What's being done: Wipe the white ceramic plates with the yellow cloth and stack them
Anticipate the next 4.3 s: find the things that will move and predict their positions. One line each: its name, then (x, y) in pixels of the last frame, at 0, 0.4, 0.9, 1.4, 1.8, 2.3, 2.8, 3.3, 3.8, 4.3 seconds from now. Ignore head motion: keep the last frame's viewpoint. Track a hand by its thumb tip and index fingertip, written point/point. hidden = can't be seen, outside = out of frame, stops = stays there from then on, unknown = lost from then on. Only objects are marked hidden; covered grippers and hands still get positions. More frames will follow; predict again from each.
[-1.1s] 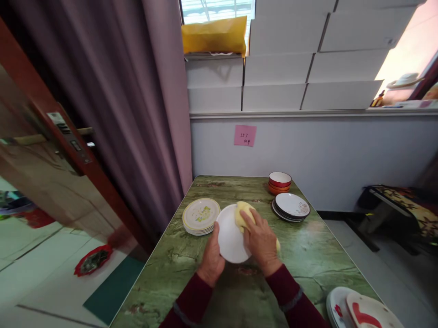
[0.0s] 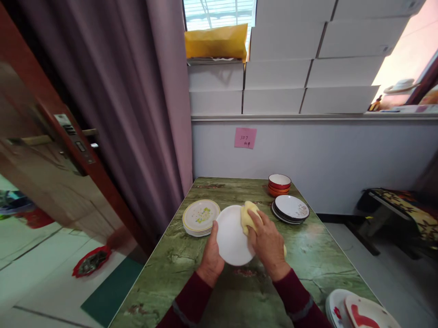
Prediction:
white ceramic plate: (235, 235) (242, 241) (241, 242) (239, 237) (239, 236) (235, 239) (237, 223) (246, 250) (242, 223) (246, 235)
yellow cloth: (250, 217) (239, 219) (239, 220) (237, 219) (268, 227) (258, 240) (255, 239) (262, 233) (266, 226) (269, 236)
left hand: (219, 222)/(231, 217) (225, 222)/(238, 219) (225, 223)/(236, 218) (222, 221)/(235, 217) (217, 220)/(230, 217) (226, 214)/(235, 215) (212, 221)/(226, 212) (234, 230)/(238, 232) (228, 210)/(237, 208) (223, 221)/(232, 217)
right hand: (254, 230)/(249, 213) (246, 232)/(238, 215) (246, 233)/(239, 215) (244, 231)/(237, 214) (273, 216)/(268, 213) (254, 236)/(253, 223) (253, 230)/(251, 224) (260, 242)/(255, 227) (260, 221)/(259, 213) (265, 231)/(261, 224)

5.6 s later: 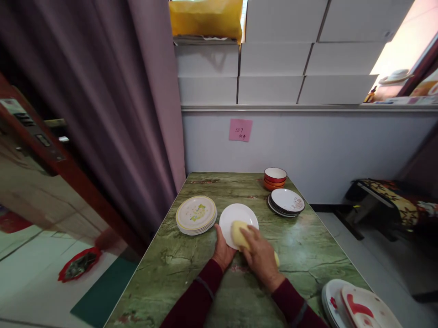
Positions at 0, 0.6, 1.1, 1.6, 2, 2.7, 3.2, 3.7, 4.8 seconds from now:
yellow cloth: (240, 234) (244, 242) (251, 226) (242, 220) (231, 239) (228, 231) (234, 240) (244, 239) (271, 227)
right hand: (245, 247)/(240, 230) (250, 251)/(246, 238) (256, 232)/(253, 221) (246, 224)/(245, 214) (235, 246)/(232, 234) (233, 235)/(230, 224) (240, 248)/(236, 237) (250, 245)/(248, 233) (274, 219)/(264, 217)

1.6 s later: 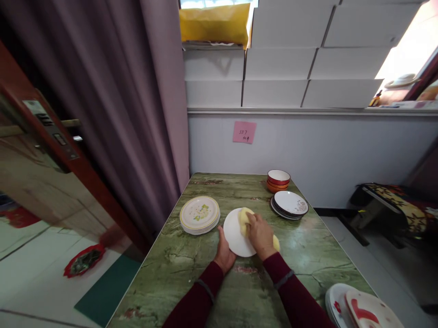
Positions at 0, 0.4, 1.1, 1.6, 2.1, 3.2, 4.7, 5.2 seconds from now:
white ceramic plate: (242, 232) (244, 230) (243, 231) (244, 230) (244, 232) (241, 234) (245, 230) (245, 246)
yellow cloth: (246, 220) (234, 239) (231, 231) (237, 241) (247, 239) (274, 228) (266, 236) (263, 228)
left hand: (222, 227)/(237, 221) (223, 227)/(241, 224) (223, 227)/(239, 223) (223, 227)/(240, 224) (223, 227)/(238, 222) (231, 227)/(230, 218) (231, 225)/(233, 218) (233, 221)/(240, 223)
right hand: (249, 225)/(248, 215) (239, 246)/(235, 235) (236, 235)/(233, 224) (243, 248)/(240, 237) (253, 246)/(251, 234) (277, 220)/(267, 219) (262, 231)/(262, 224) (261, 230)/(257, 220)

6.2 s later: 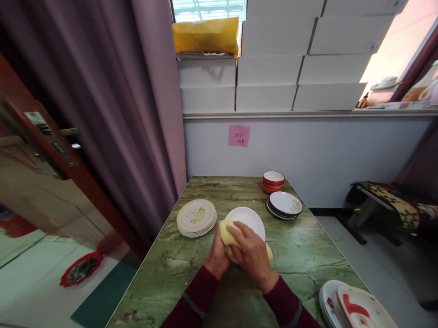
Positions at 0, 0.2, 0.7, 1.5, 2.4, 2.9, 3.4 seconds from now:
white ceramic plate: (245, 231) (234, 230) (240, 238) (232, 229) (236, 237) (240, 221) (244, 257)
yellow cloth: (229, 233) (249, 219) (244, 219) (267, 235) (258, 235) stops
left hand: (222, 220)/(240, 220) (213, 219)/(229, 213) (220, 221)/(236, 217) (216, 219)/(226, 214) (225, 218)/(232, 215) (225, 224)/(234, 216) (235, 236)/(239, 237)
right hand: (234, 244)/(227, 227) (252, 226)/(249, 211) (249, 226)/(246, 211) (274, 218)/(267, 215) (255, 235)/(249, 226) (250, 229)/(252, 223) (259, 243)/(251, 233)

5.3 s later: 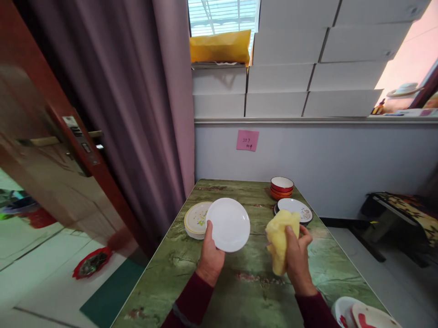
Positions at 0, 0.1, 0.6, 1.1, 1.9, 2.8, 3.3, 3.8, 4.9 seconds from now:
white ceramic plate: (228, 225) (232, 229) (239, 240) (243, 240) (244, 245) (240, 222) (245, 236) (246, 236) (229, 246)
yellow cloth: hidden hidden (245, 224) (237, 230) (275, 227) (259, 231) (264, 233) (266, 228) (236, 237)
left hand: (212, 222)/(218, 216) (213, 222)/(224, 216) (220, 224)/(235, 220) (224, 224)/(239, 221) (229, 226)/(237, 224) (221, 215)/(229, 208) (232, 226)/(236, 223) (232, 221)/(238, 218) (216, 232)/(224, 229)

